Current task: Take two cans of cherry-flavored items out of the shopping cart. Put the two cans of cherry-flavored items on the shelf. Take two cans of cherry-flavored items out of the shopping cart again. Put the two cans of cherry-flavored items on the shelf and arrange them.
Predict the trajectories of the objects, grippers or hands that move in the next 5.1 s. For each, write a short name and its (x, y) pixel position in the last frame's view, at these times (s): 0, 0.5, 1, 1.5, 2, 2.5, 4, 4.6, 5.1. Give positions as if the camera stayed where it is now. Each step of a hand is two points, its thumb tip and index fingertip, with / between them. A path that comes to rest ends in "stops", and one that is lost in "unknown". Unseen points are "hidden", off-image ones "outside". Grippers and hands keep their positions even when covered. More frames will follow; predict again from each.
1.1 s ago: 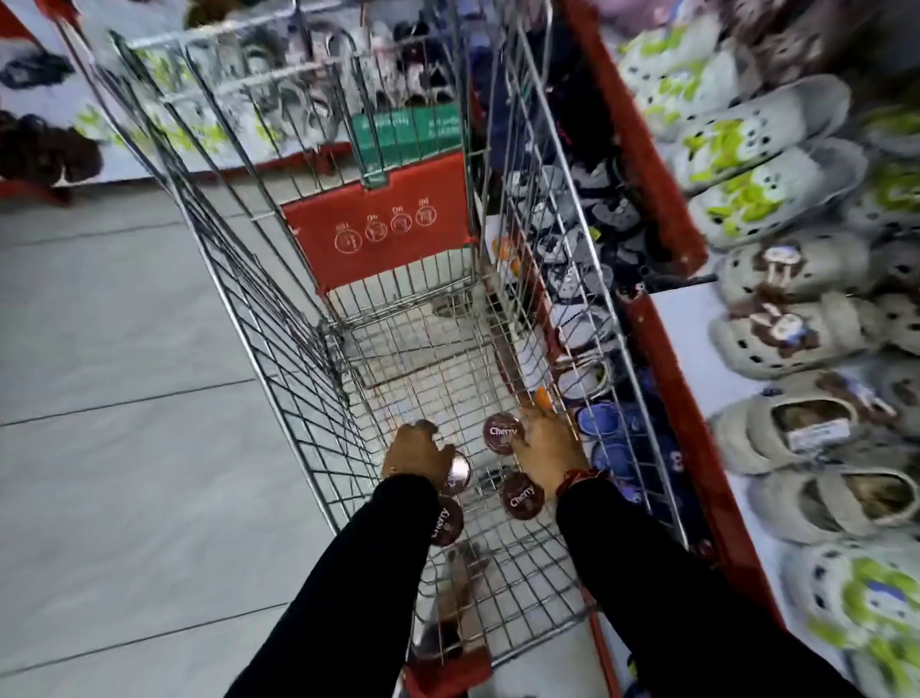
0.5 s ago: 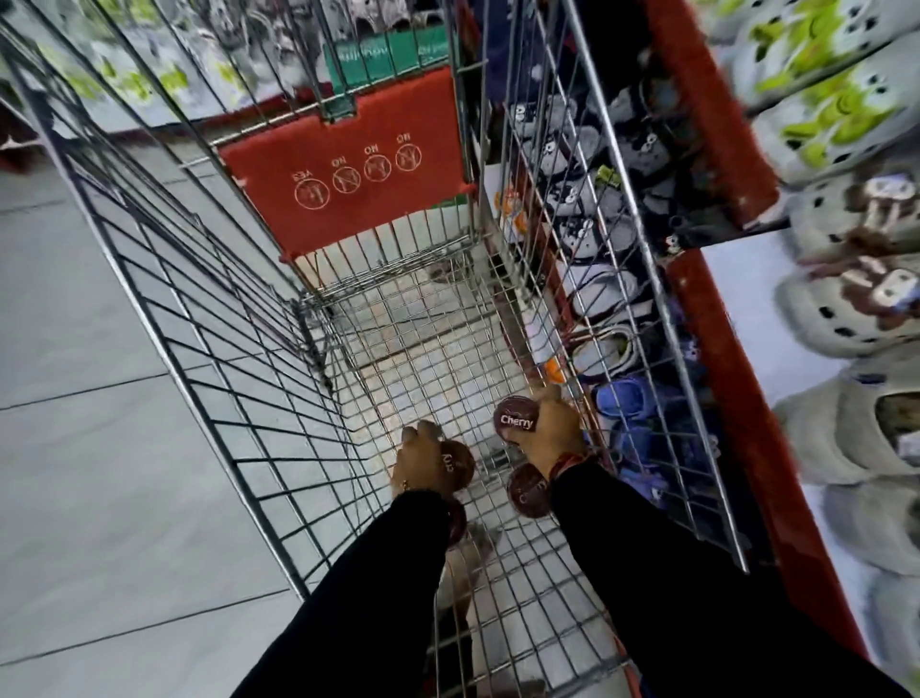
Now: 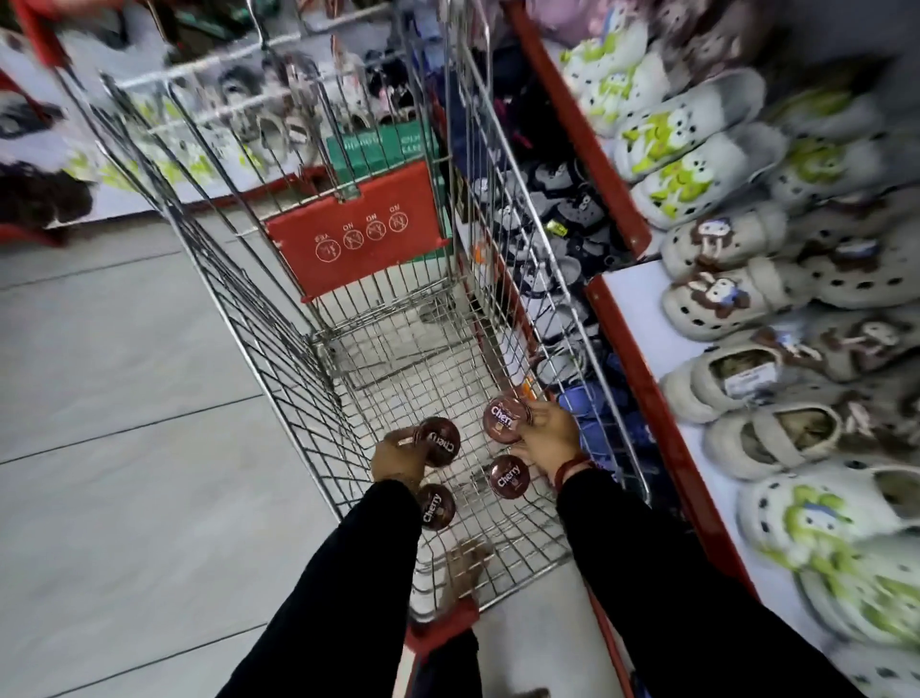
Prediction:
round maroon Cherry tin: (437, 440) (613, 431) hidden hidden hidden hidden hidden hidden hidden
round maroon Cherry tin: (505, 420) (773, 436) hidden hidden hidden hidden hidden hidden hidden
round maroon Cherry tin: (434, 507) hidden hidden hidden hidden hidden hidden (442, 458) (637, 412)
round maroon Cherry tin: (507, 476) (507, 476) hidden hidden hidden hidden (504, 475) (514, 446) (792, 409)
left hand: (433, 445)/(418, 441) (573, 439)/(550, 406) unknown
right hand: (516, 430)/(526, 411) (822, 484)/(822, 436) unknown

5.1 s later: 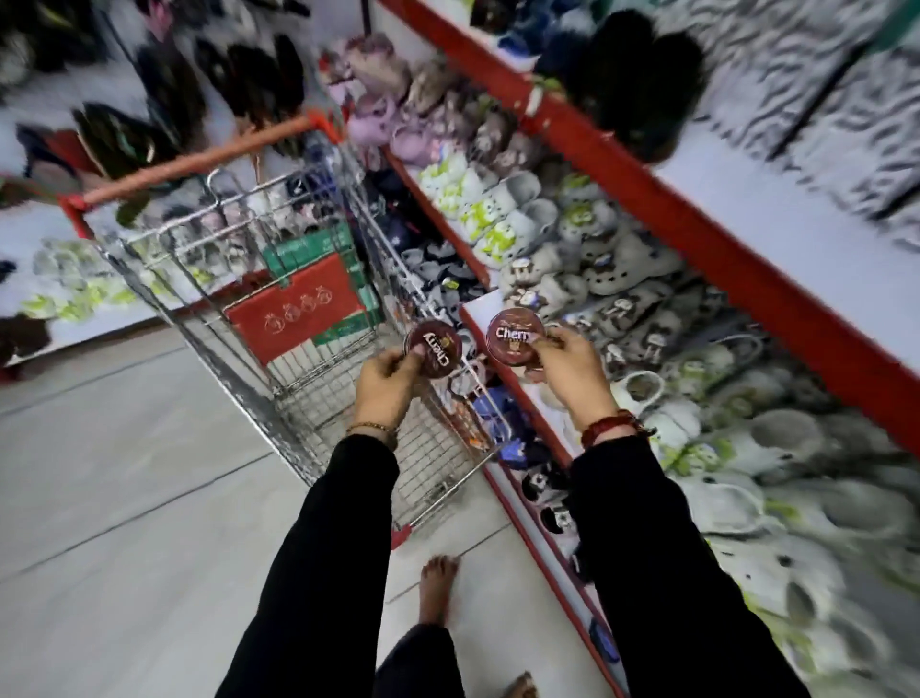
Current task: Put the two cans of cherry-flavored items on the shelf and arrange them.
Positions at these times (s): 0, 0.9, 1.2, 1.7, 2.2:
round maroon Cherry tin: (433, 348) outside outside outside outside
round maroon Cherry tin: (515, 337) outside outside outside outside
left hand: (417, 352)/(421, 357) outside outside outside outside
right hand: (533, 340)/(527, 338) outside outside outside outside

